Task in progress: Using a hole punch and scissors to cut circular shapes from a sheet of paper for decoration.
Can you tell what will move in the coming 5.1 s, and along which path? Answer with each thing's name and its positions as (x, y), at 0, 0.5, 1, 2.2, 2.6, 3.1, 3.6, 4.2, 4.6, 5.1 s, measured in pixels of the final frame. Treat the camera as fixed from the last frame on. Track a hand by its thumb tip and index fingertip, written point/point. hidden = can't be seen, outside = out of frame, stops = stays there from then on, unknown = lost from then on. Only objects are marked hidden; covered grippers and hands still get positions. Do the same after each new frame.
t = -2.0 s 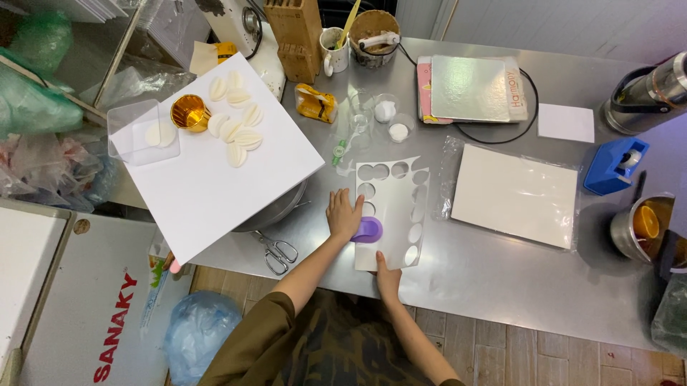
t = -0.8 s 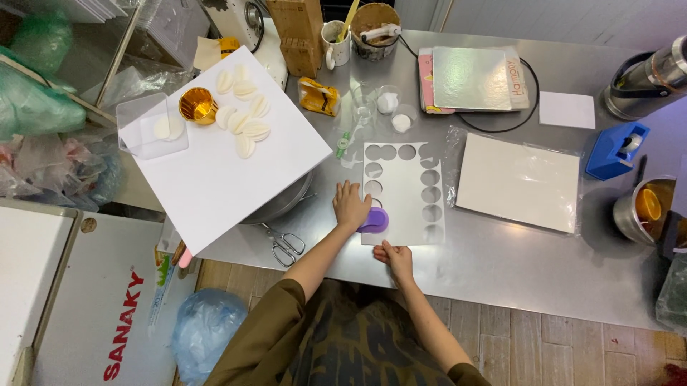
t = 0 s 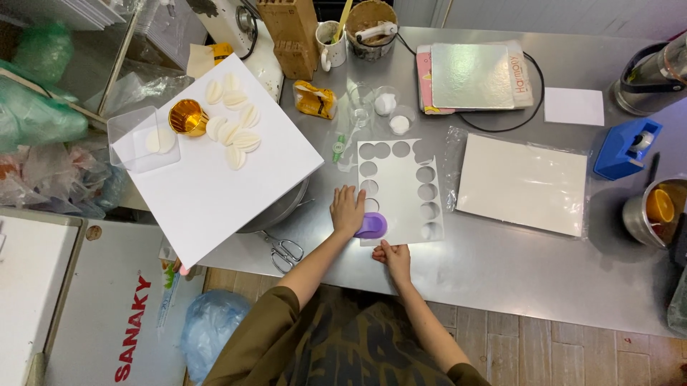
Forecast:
purple circle hole punch: (371, 225) (372, 223) (369, 223) (367, 231) (357, 241) (359, 243) (359, 243) (359, 243) (359, 243) (363, 235)
white paper sheet with circular holes: (399, 192) (399, 191) (398, 190) (426, 200) (433, 229) (442, 257) (442, 279) (485, 265) (469, 261) (455, 249)
left hand: (363, 193)/(353, 187) (363, 191)/(352, 185) (366, 193)/(353, 188) (362, 201)/(346, 186) (378, 223)/(375, 216) (432, 249)/(441, 245) (428, 290)/(429, 281) (407, 230)/(424, 221) (413, 228)/(421, 224) (359, 193)/(353, 189)
right hand: (383, 239)/(386, 242) (384, 239)/(385, 239) (382, 238)/(385, 237) (403, 245)/(402, 247) (420, 263)/(418, 261) (417, 294)/(411, 292) (461, 283)/(458, 289) (475, 272)/(462, 277) (462, 279)/(454, 292) (441, 260)/(438, 282)

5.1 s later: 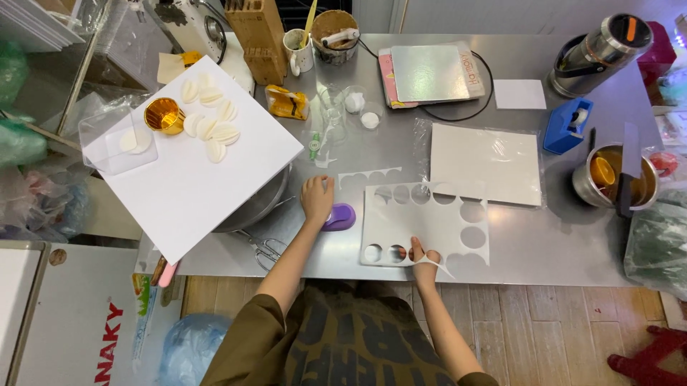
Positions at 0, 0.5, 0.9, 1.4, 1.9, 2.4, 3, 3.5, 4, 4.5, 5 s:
purple circle hole punch: (339, 218) (338, 219) (339, 216) (340, 212) (339, 212) (344, 215) (431, 206) (422, 207) (390, 197) (362, 197) (362, 199)
white paper sheet with circular holes: (425, 225) (400, 220) (395, 219) (385, 221) (383, 223) (389, 227) (443, 238) (448, 238) (426, 219) (418, 209) (419, 210)
left hand: (333, 180)/(326, 179) (336, 179)/(325, 174) (335, 180)/(324, 176) (331, 178)/(322, 172) (330, 177)/(321, 173) (330, 188)/(327, 178) (340, 190)/(334, 179) (451, 225)/(445, 195) (394, 191)/(378, 176) (351, 185)/(349, 183) (346, 191)/(349, 185)
right hand: (413, 237)/(413, 258) (403, 231)/(403, 251) (398, 232)/(397, 251) (375, 234)/(375, 252) (374, 236)/(374, 253) (379, 241)/(376, 260) (411, 239)/(403, 242) (410, 240)/(408, 253) (413, 229)/(407, 248) (405, 220)/(403, 239) (408, 220)/(407, 238)

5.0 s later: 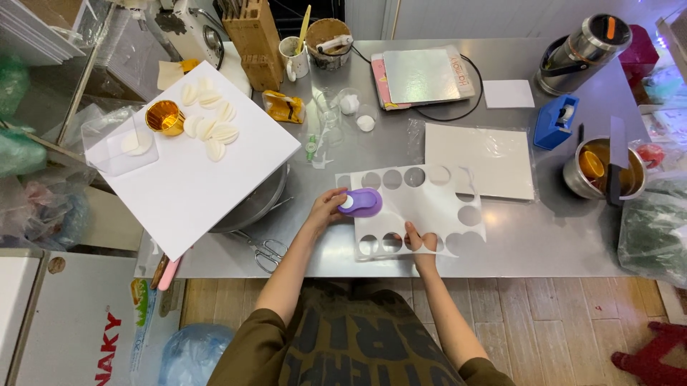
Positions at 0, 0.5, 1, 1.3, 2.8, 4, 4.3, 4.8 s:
purple circle hole punch: (361, 203) (359, 211) (343, 220) (338, 219) (368, 272) stops
white paper sheet with circular holes: (418, 211) (414, 212) (394, 224) (407, 219) (451, 206) (474, 209) (464, 212) (463, 215)
left hand: (344, 195)/(347, 189) (349, 204)/(346, 200) (350, 232)/(340, 211) (338, 228)/(334, 213) (392, 223)/(401, 197) (408, 260)/(411, 205) (402, 266)/(408, 215) (400, 223)/(405, 235)
right hand: (406, 222)/(406, 240) (404, 226)/(405, 244) (386, 234)/(390, 253) (401, 230)/(406, 251) (450, 229)/(450, 233) (462, 234)/(459, 238) (458, 242)/(458, 242) (454, 263)/(444, 249)

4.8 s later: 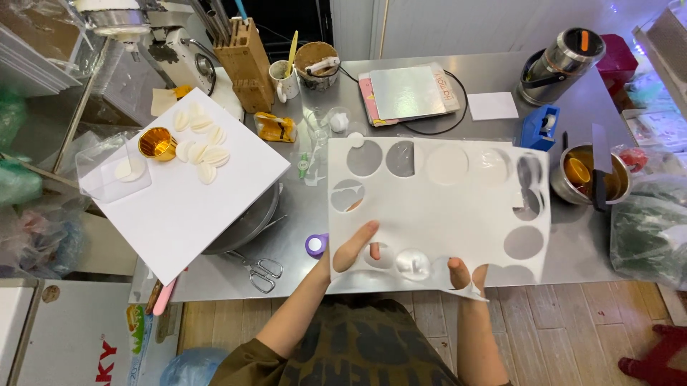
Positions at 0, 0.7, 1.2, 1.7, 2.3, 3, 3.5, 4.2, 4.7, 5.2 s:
white paper sheet with circular holes: (438, 214) (474, 229) (479, 224) (476, 223) (476, 220) (465, 218) (465, 221) (465, 223) (451, 218) (504, 220)
left hand: (377, 224)/(383, 236) (372, 269)/(379, 217) (364, 241)/(370, 189) (358, 203)/(371, 205) (365, 223)/(374, 205) (367, 217)/(375, 208) (369, 221)/(377, 211) (367, 221)/(369, 210) (358, 223)/(368, 206) (333, 260)/(331, 230)
right hand: (433, 262)/(424, 250) (450, 248)/(426, 271) (441, 243)/(426, 251) (438, 243)/(423, 252) (442, 243)/(423, 258) (429, 240)/(415, 249) (426, 240)/(415, 242) (424, 239)/(412, 247) (421, 237)/(409, 249) (461, 228)/(451, 236)

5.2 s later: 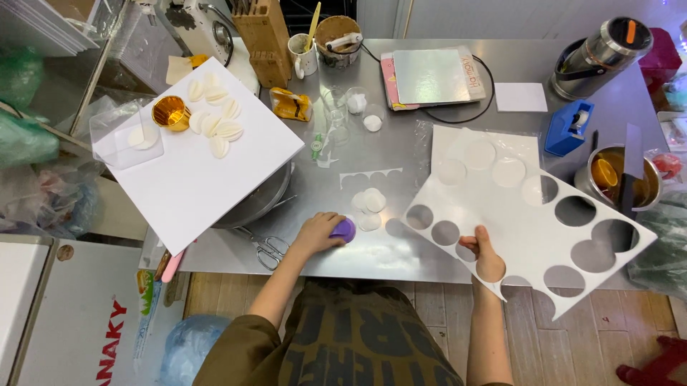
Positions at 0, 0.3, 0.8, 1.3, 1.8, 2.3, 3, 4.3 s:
purple circle hole punch: (341, 231) (328, 214) (324, 219) (316, 219) (344, 222) (347, 226) (363, 232) (359, 232)
white paper sheet with circular holes: (526, 223) (519, 226) (510, 228) (492, 220) (465, 228) (470, 228) (452, 224) (454, 221)
left hand: (343, 250)/(344, 219) (328, 204)/(320, 199) (319, 206)/(312, 206) (323, 232)/(297, 207) (330, 209)/(339, 212) (338, 212)/(339, 212) (356, 217)/(358, 217) (355, 215)/(358, 218)
right hand: (479, 228)/(467, 235) (480, 234)/(468, 241) (474, 232)/(459, 241) (462, 231)/(449, 240) (442, 238)/(434, 247) (446, 239)/(438, 245) (430, 237)/(423, 247) (429, 235)/(422, 243)

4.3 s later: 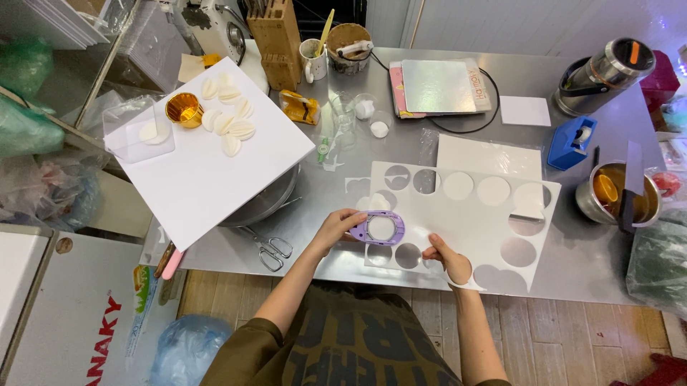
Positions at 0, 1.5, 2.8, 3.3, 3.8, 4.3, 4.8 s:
purple circle hole punch: (377, 227) (369, 247) (366, 247) (367, 247) (382, 229) (386, 226) (382, 233)
white paper sheet with circular holes: (459, 225) (420, 240) (418, 240) (420, 239) (432, 219) (422, 220) (423, 230)
left hand: (363, 214)/(364, 218) (361, 237)/(357, 250) (360, 239)/(357, 247) (362, 242)/(357, 248) (368, 227)/(365, 220) (374, 224)/(373, 219) (370, 231)/(366, 229)
right hand: (434, 238)/(426, 245) (408, 253)/(408, 264) (407, 252)/(410, 265) (409, 251)/(410, 263) (435, 233)/(433, 234) (405, 229)/(401, 238) (398, 235)/(401, 245)

